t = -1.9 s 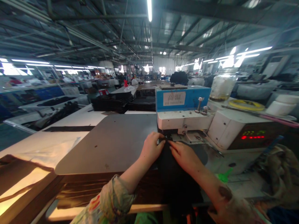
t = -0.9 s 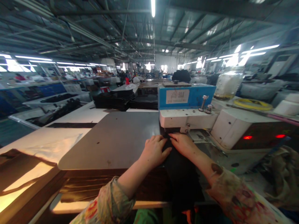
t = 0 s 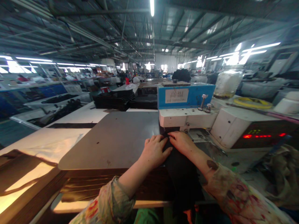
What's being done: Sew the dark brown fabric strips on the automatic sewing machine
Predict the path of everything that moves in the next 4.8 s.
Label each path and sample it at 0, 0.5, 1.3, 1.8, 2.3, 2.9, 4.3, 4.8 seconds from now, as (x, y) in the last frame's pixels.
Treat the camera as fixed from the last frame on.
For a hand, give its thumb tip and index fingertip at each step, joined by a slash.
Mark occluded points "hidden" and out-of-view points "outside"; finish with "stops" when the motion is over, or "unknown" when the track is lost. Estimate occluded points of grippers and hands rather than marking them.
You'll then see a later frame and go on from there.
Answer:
dark brown fabric strip: (181, 169) (180, 168) (178, 165) (177, 162) (174, 159) (169, 145) (157, 130) (152, 124)

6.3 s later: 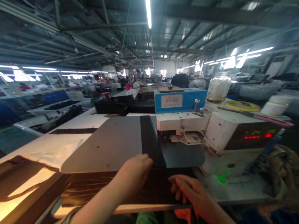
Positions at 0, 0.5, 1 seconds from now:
dark brown fabric strip: (149, 138) (152, 146) (154, 154)

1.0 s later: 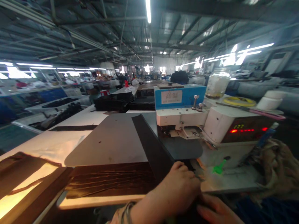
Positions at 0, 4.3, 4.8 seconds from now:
left hand: (200, 193)/(194, 192) outside unknown

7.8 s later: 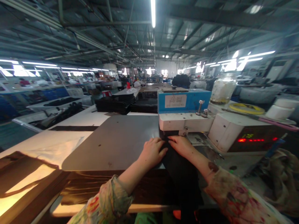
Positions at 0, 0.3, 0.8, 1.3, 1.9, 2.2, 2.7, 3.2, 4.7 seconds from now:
dark brown fabric strip: (182, 173) (182, 173) (181, 172) (180, 171) (179, 170) (178, 168) (176, 165) (174, 161) (162, 137)

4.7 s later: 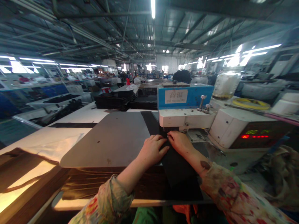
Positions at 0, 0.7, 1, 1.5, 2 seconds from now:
dark brown fabric strip: (162, 134) (153, 125) (151, 122) (149, 118) (148, 119)
left hand: (169, 148)/(168, 141) (169, 147)/(168, 141) (163, 142)/(166, 139) (157, 133)/(158, 134) (151, 133)/(151, 133)
right hand: (169, 136)/(167, 136) (169, 136)/(168, 137) (169, 136)/(168, 138) (169, 137)/(169, 139) (175, 148)/(170, 148)

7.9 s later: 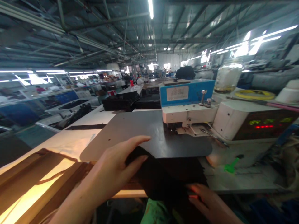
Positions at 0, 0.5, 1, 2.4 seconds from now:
dark brown fabric strip: (164, 182) (181, 162) (179, 160) (183, 163)
left hand: (143, 158)/(147, 142) (173, 133)/(172, 134) (169, 132)/(170, 135) (168, 135)/(170, 134)
right hand: (196, 200)/(189, 189) (178, 139)/(173, 131) (173, 137)/(171, 132) (176, 136)/(172, 136)

